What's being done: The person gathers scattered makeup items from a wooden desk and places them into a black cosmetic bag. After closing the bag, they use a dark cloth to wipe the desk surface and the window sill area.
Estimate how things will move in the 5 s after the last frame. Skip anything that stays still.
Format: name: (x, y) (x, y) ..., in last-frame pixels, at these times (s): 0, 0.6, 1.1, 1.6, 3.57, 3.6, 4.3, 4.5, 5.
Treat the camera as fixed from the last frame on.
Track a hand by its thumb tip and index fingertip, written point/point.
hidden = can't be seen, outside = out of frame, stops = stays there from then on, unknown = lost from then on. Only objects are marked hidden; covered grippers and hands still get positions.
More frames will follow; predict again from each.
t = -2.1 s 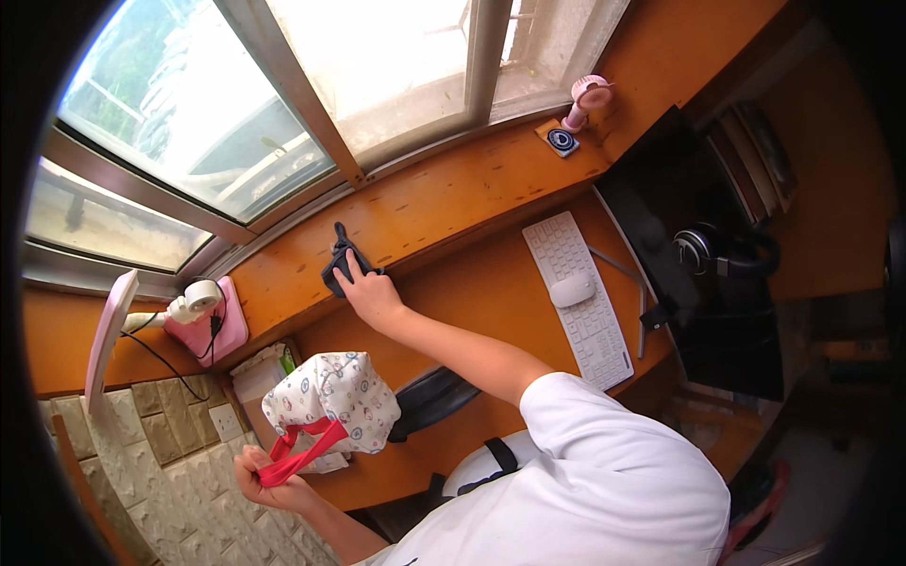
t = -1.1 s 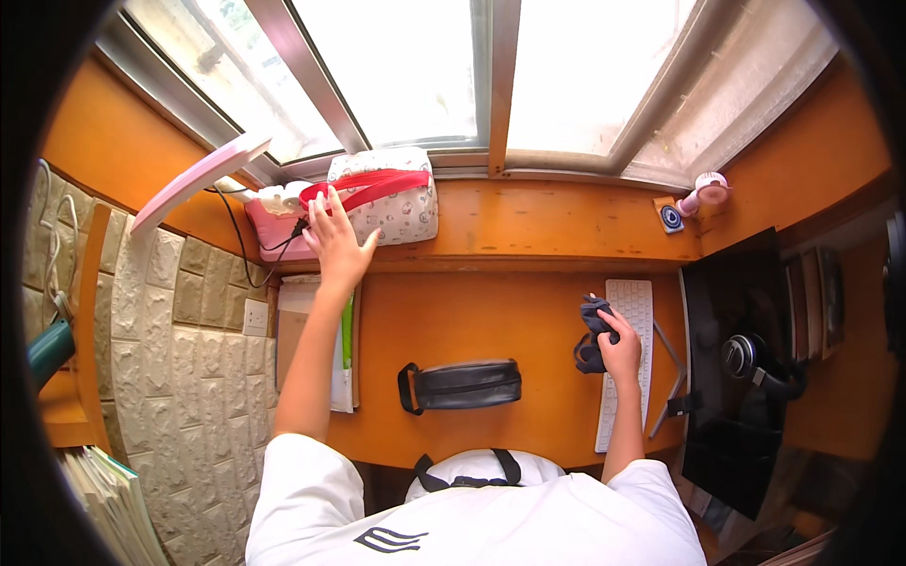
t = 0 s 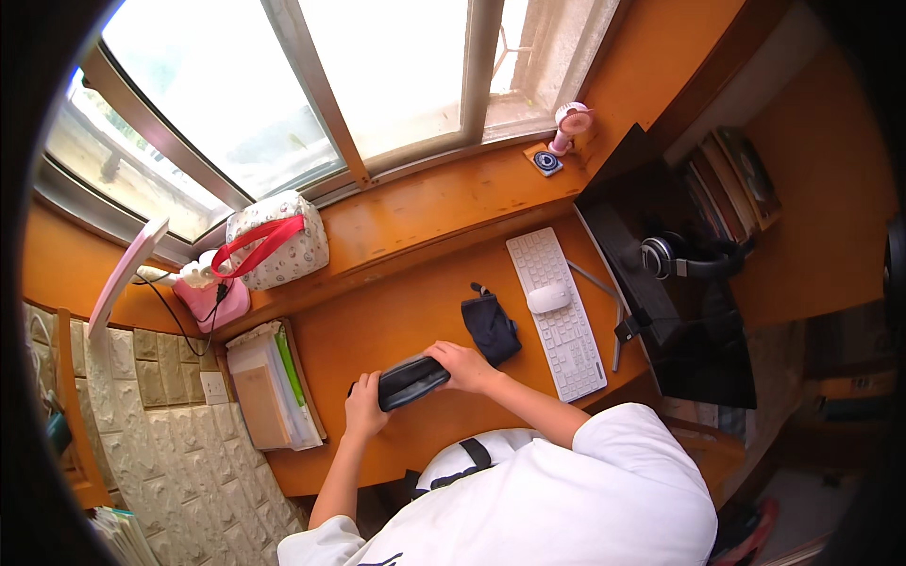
dark cloth: (490, 327) (490, 327) (490, 327) (503, 322) (432, 344) stops
black cosmetic washbag: (411, 381) (386, 219) (371, 197) (374, 197) (374, 197) (374, 197) (386, 197) stops
small pale makeup tube: hidden hidden hidden hidden (447, 350) (448, 335) (329, 237) stops
left hand: (393, 408)/(381, 374) (344, 257)/(338, 215) (380, 295)/(361, 256) (396, 375)/(372, 343) (430, 386)/(426, 376) (430, 370)/(426, 360) (354, 242)/(339, 234) (352, 244)/(341, 241) (351, 246)/(346, 247)
right hand: (437, 387)/(425, 353) (419, 234)/(414, 187) (399, 213)/(403, 167) (459, 317)/(459, 288) (430, 368)/(423, 360) (434, 347)/(427, 342) (340, 226)/(340, 219) (332, 220)/(333, 221) (330, 217)/(328, 217)

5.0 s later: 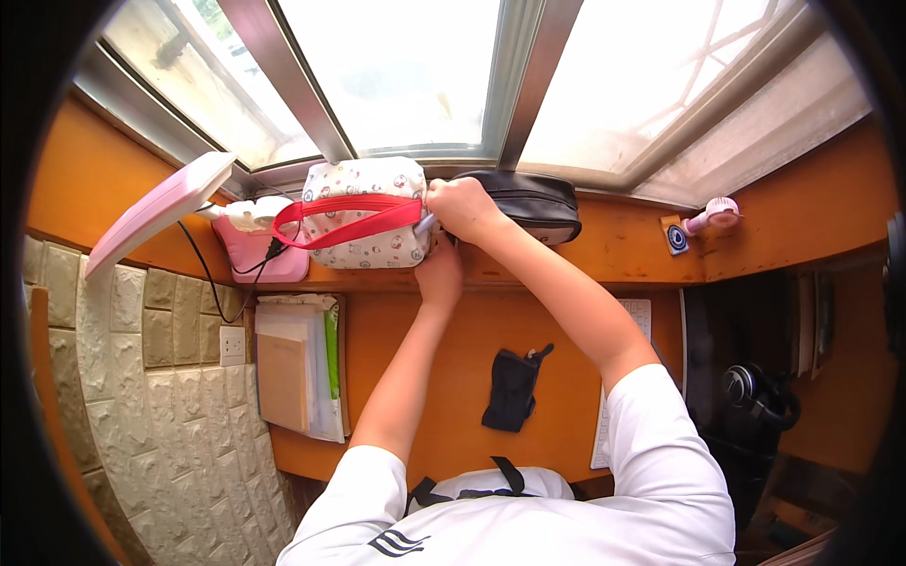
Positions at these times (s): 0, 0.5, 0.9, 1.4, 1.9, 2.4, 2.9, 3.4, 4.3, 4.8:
small pale makeup tube: (426, 224) (559, 181) hidden hidden hidden hidden hidden hidden hidden hidden
left hand: (449, 243)/(443, 242) (455, 239)/(443, 242) (455, 239)/(443, 239) (453, 240)/(438, 237) (454, 240)/(440, 240) (456, 243)/(446, 240) (475, 266)/(449, 232) (448, 392)/(443, 375) outside outside
right hand: (442, 205)/(441, 205) (548, 187)/(566, 180) (497, 209)/(498, 185) (531, 201)/(551, 205) (523, 194)/(523, 195) (440, 209)/(439, 206) (511, 226)/(511, 200) (537, 235)/(576, 193) (555, 443)/(554, 430) (547, 455)/(542, 446)

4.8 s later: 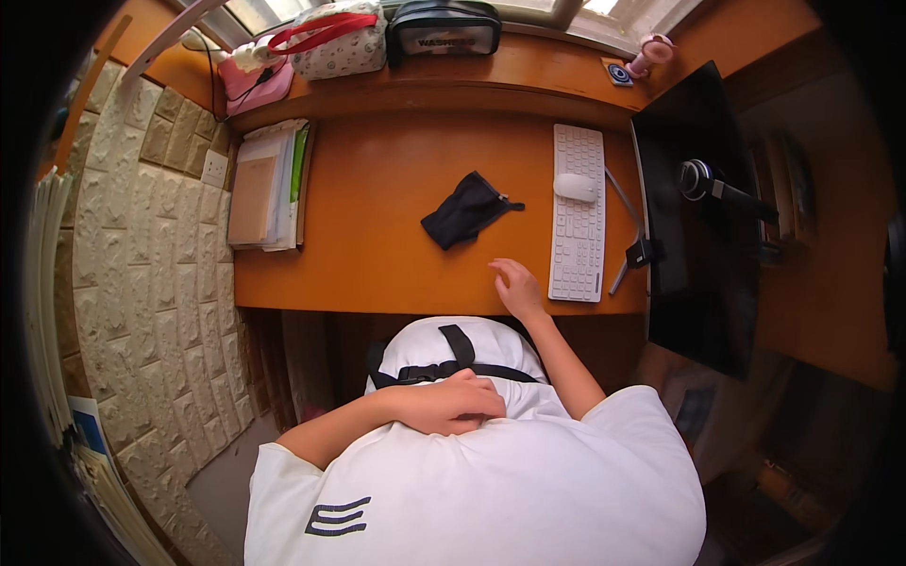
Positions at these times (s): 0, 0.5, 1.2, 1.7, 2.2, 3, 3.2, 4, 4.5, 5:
dark cloth: (466, 211) (465, 213) (371, 205) (490, 161) (394, 146) (411, 171) (538, 161) (337, 217) (383, 149) (535, 148)
left hand: (472, 426)/(495, 426) (453, 412)/(471, 409) (390, 375)/(427, 343) (282, 207)/(258, 191) stops
right hand: (499, 276)/(494, 265) (459, 222)/(461, 193) (360, 239)/(357, 206) (451, 172)/(466, 144) (374, 165)/(381, 139) (388, 197)/(393, 160) (496, 166)/(520, 142) (333, 247)/(323, 222) (363, 179)/(364, 150) (495, 150)/(521, 133)

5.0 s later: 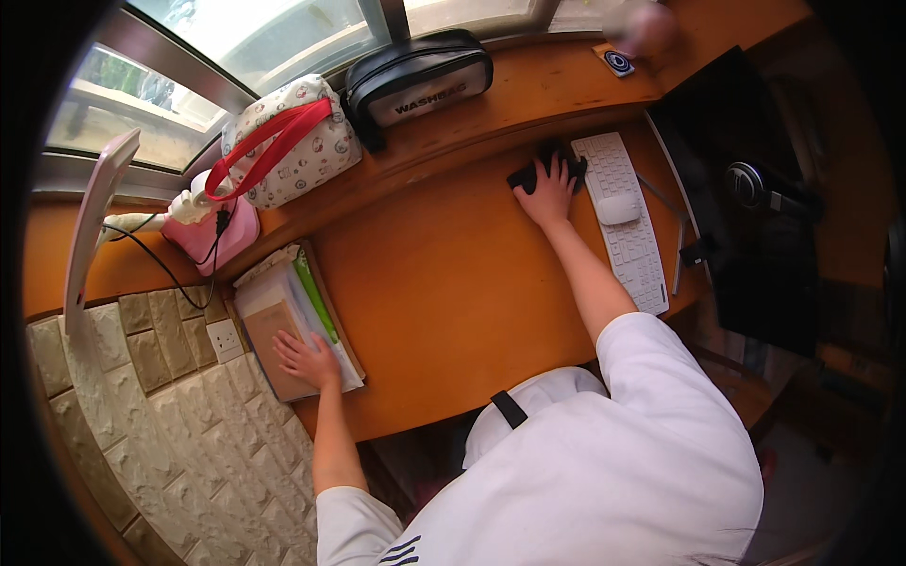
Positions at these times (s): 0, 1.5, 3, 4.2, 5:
dark cloth: (548, 168) (433, 289) (412, 206) (490, 245) (555, 292)
left hand: (311, 334)/(279, 331) (445, 436)/(443, 435) (447, 451)/(448, 452) (433, 425)/(431, 421) (438, 432)/(439, 433)
right hand: (513, 190)/(532, 160) (427, 330)/(416, 289) (378, 239)/(396, 194) (475, 284)/(469, 247) (529, 321)/(538, 283)

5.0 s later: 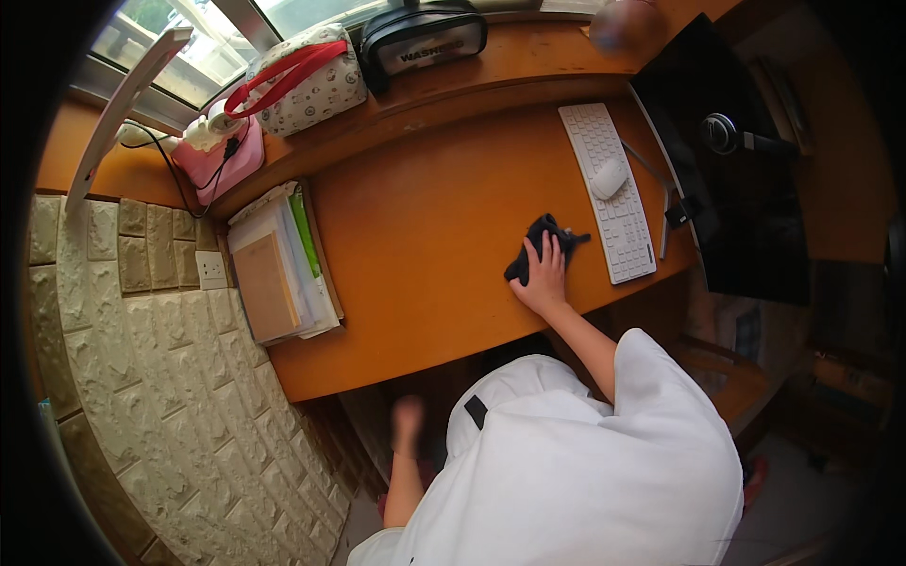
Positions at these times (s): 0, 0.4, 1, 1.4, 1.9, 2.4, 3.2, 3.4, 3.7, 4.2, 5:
dark cloth: (542, 248) (547, 143) (534, 246) (552, 157) (521, 266) (498, 191) (395, 170) (513, 145) (462, 182) (376, 199) (304, 358)
left hand: (416, 403)/(418, 404) (395, 410)/(399, 409) (412, 406)/(411, 403) (399, 404)/(398, 400) (408, 397)/(405, 395) (402, 397)/(401, 395) (407, 387)/(402, 388) (415, 402)/(415, 402) (431, 419)/(432, 419) (417, 401)/(418, 399) (425, 402)/(422, 399)
right hand: (515, 277)/(525, 238) (519, 155)/(546, 130) (515, 278)/(520, 236) (523, 173)/(549, 141) (495, 298)/(507, 253) (475, 222)/(481, 184) (385, 200)/(381, 169) (483, 152)/(499, 127) (445, 215)/(444, 172) (375, 237)/(356, 208) (312, 396)/(286, 366)

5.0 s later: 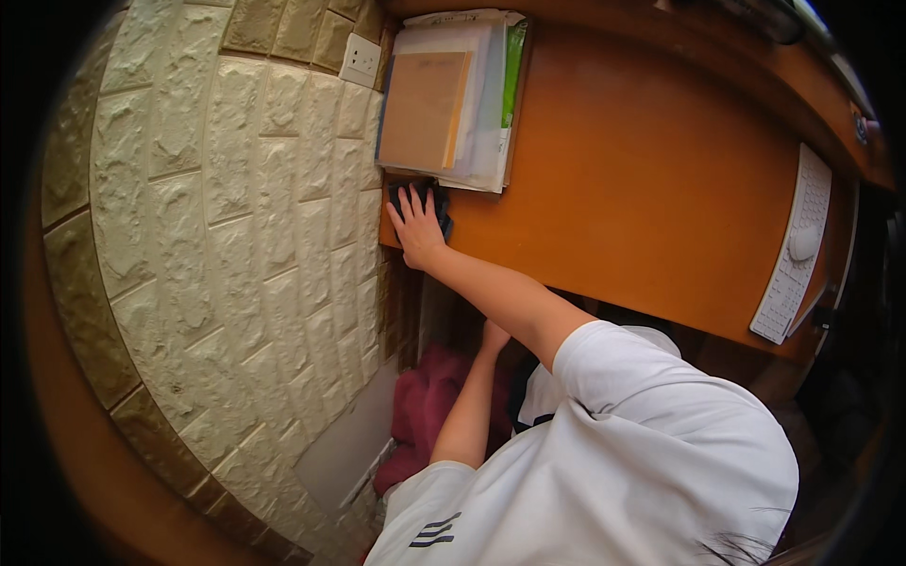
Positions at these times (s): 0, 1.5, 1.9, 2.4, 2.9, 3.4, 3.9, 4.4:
dark cloth: (420, 207) (732, 329) (694, 294) (622, 288) (567, 286) (571, 254) (843, 196) hidden
white keyboard: (796, 246) (796, 246) (796, 248) (745, 239) (633, 232) (639, 257) (655, 265) (655, 265)
white computer mouse: (803, 243) (803, 243) (802, 236) (751, 243) (632, 242) (636, 266) (651, 284) (651, 284)
left hand: (513, 310)/(511, 304) (743, 309)/(731, 310) (699, 254)/(712, 266) (604, 249)/(627, 249) (538, 257)/(561, 250) (553, 203)/(582, 204) (869, 183)/(861, 149) unknown
right hand: (408, 250)/(395, 206) (711, 366)/(747, 328) (750, 275)/(803, 272) (728, 302)/(770, 259) (680, 281)/(666, 218) (685, 295)/(730, 250) (802, 430)/(805, 440) (812, 436)/(817, 426)

